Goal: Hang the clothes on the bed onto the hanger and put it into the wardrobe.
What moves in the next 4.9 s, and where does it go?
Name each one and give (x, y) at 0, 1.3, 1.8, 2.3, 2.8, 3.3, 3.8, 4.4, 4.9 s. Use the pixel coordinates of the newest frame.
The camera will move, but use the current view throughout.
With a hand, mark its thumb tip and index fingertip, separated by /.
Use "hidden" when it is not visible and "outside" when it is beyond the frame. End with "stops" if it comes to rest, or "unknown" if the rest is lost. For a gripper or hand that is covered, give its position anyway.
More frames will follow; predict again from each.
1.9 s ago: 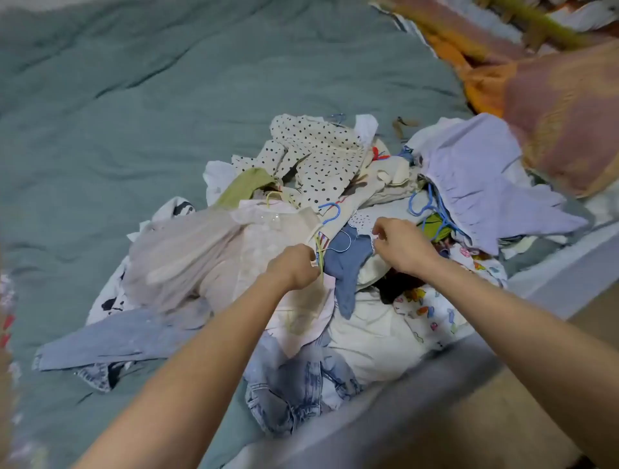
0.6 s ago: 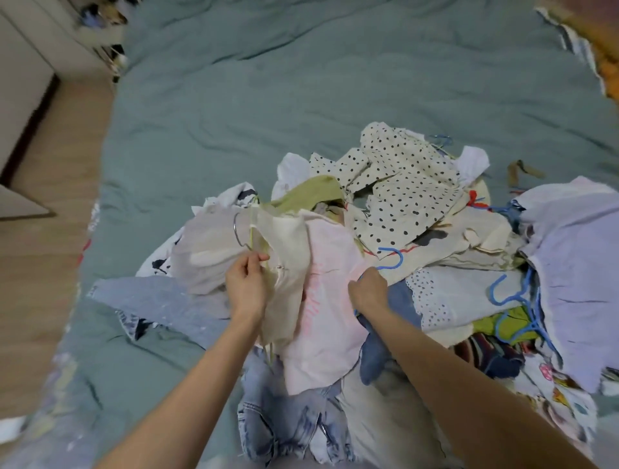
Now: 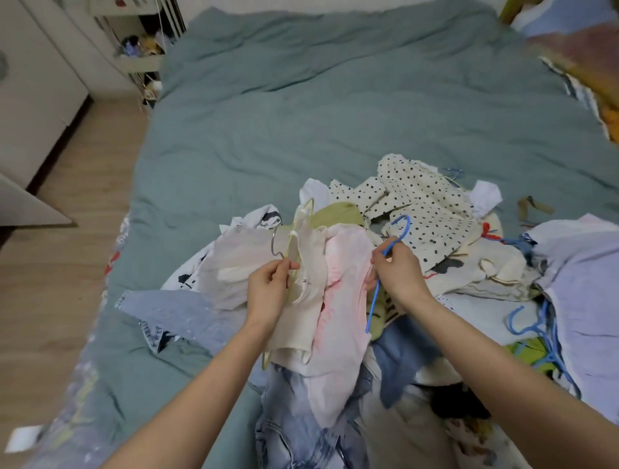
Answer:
cream tulle dress on hanger: (271, 276) (160, 206) (187, 264) (194, 265) (194, 267) (192, 264) (215, 255) (225, 279) (241, 274)
pale pink top on blue hanger: (343, 314) (229, 279) (238, 334) (240, 338) (243, 340) (242, 339) (261, 380) (293, 424) (308, 419)
green black-trimmed garment on hanger: (340, 217) (321, 281) (317, 284) (315, 282) (316, 284) (314, 282) (333, 298) (337, 351) (346, 355)
left hand: (284, 259)/(299, 268) (158, 221)/(175, 223) (222, 256)/(234, 260) (232, 261)/(243, 264) (238, 262)/(248, 266) (237, 267)/(246, 271) (291, 253)/(305, 253) (345, 257)/(346, 245) (346, 251)/(358, 248)
right hand: (379, 253)/(376, 258) (328, 280)/(326, 286) (336, 274)/(336, 280) (291, 309)/(300, 308) (318, 299)/(319, 301) (315, 285)/(316, 286) (320, 238)/(330, 226) (338, 309)/(332, 321) (343, 314)/(343, 330)

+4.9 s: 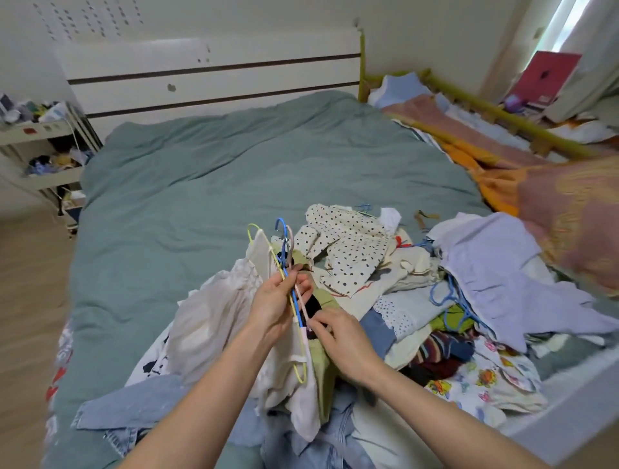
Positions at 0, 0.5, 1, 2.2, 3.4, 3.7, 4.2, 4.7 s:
cream tulle dress on hanger: (221, 314) (308, 284) (341, 285) (337, 288) (354, 271) (364, 263) (370, 255) (366, 258)
pale pink top on blue hanger: (305, 396) (384, 361) (406, 354) (405, 356) (424, 335) (441, 318) (436, 289) (432, 287)
green black-trimmed garment on hanger: (323, 363) (403, 331) (427, 333) (424, 335) (444, 305) (462, 281) (444, 267) (439, 273)
bunch of lavender and white clothes on blue hangers: (503, 276) (525, 253) (523, 252) (525, 247) (558, 254) outside (517, 208) (496, 212)
left hand: (297, 273)/(305, 268) (390, 272)/(398, 267) (415, 277)/(423, 273) (415, 278)/(419, 273) (432, 248)/(439, 243) (447, 228)/(457, 222) (422, 231)/(429, 225) (416, 239)/(422, 234)
right hand: (309, 319)/(313, 333) (476, 291)/(467, 292) (483, 318)/(465, 298) (460, 300)/(443, 283) (566, 246)/(549, 241) (601, 181)/(591, 171) (449, 221)/(444, 217) (421, 240)/(420, 239)

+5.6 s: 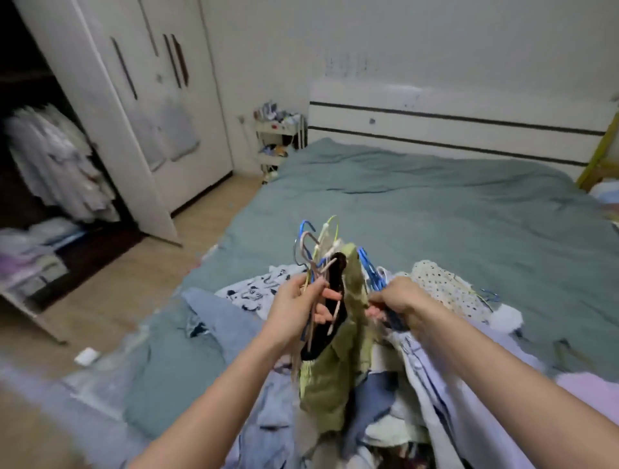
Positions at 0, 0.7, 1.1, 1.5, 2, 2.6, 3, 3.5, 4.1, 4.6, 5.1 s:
cream tulle dress on hanger: (296, 392) outside outside outside outside outside outside outside outside outside outside
green black-trimmed garment on hanger: (334, 358) outside outside outside outside (3, 166) outside outside outside outside outside
bunch of lavender and white clothes on blue hangers: (455, 387) (41, 331) outside outside outside (9, 146) outside outside outside outside outside
left hand: (322, 279)/(326, 286) outside outside outside outside outside outside outside outside outside outside
right hand: (372, 302)/(375, 307) (38, 256)/(31, 262) outside outside outside (10, 137)/(6, 138) outside outside outside outside outside

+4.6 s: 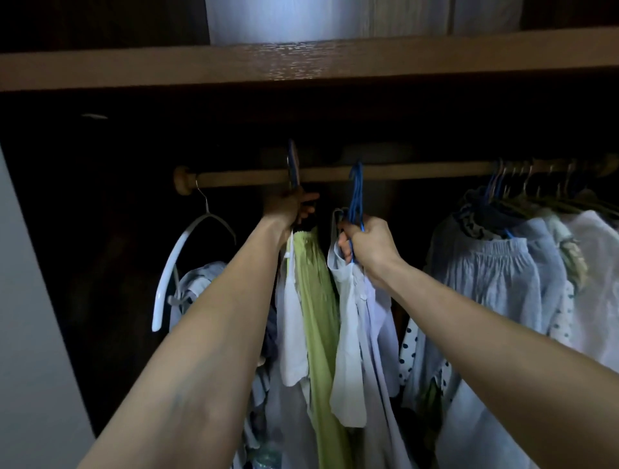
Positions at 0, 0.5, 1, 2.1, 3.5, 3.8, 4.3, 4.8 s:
cream tulle dress on hanger: (285, 411) (262, 290) (262, 290) (262, 290) (262, 290) hidden hidden hidden
pale pink top on blue hanger: (292, 329) (284, 348) (284, 348) (284, 348) (284, 348) (284, 348) hidden hidden
green black-trimmed garment on hanger: (319, 334) (300, 317) (300, 317) (300, 317) (300, 317) (300, 317) hidden hidden
bunch of lavender and white clothes on blue hangers: (366, 338) (353, 364) (398, 412) (397, 341) (451, 184) (451, 184) hidden hidden
left hand: (297, 186)/(312, 197) (308, 244)/(298, 230) (354, 291)/(368, 297) (358, 251)/(379, 257) (248, 313)/(250, 315) unknown
right hand: (346, 223)/(344, 236) (348, 257)/(343, 259) (366, 301)/(365, 310) (396, 255)/(403, 233) (350, 317)/(356, 316) outside unknown

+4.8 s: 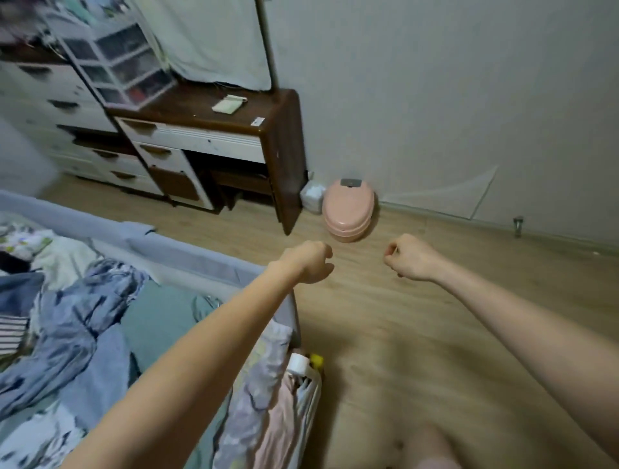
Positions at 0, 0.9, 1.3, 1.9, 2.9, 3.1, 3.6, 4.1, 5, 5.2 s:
left hand: (332, 262)/(329, 252) (194, 168)/(190, 172) (102, 151)/(101, 157) outside outside outside outside outside outside outside
right hand: (389, 258)/(388, 266) (209, 148)/(213, 153) (118, 135)/(122, 141) outside outside outside outside outside outside outside

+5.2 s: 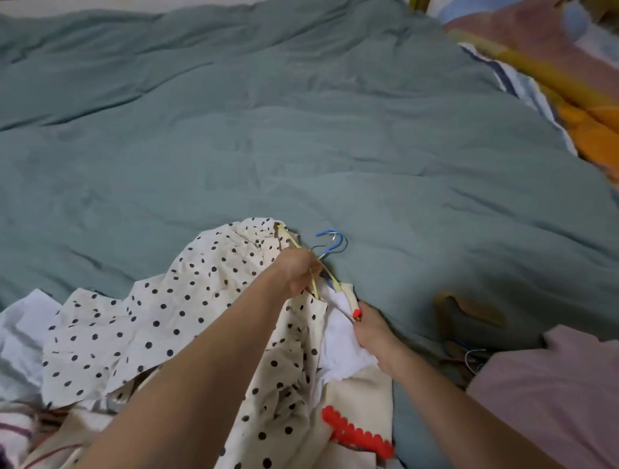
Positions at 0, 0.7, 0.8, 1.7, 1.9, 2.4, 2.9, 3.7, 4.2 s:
polka-dot garment on hanger: (208, 309) (210, 304) (210, 304) hidden hidden hidden hidden hidden outside
cream red-trimmed top on hanger: (360, 401) (362, 386) (363, 387) hidden hidden hidden hidden hidden outside
cream cartoon-print shirt on blue hanger: (348, 458) (348, 458) (348, 458) (348, 458) (348, 458) (348, 458) (348, 458) (348, 458) (307, 457)
right hand: (345, 314)/(340, 309) (387, 291)/(343, 307) (387, 290)/(342, 305) unknown

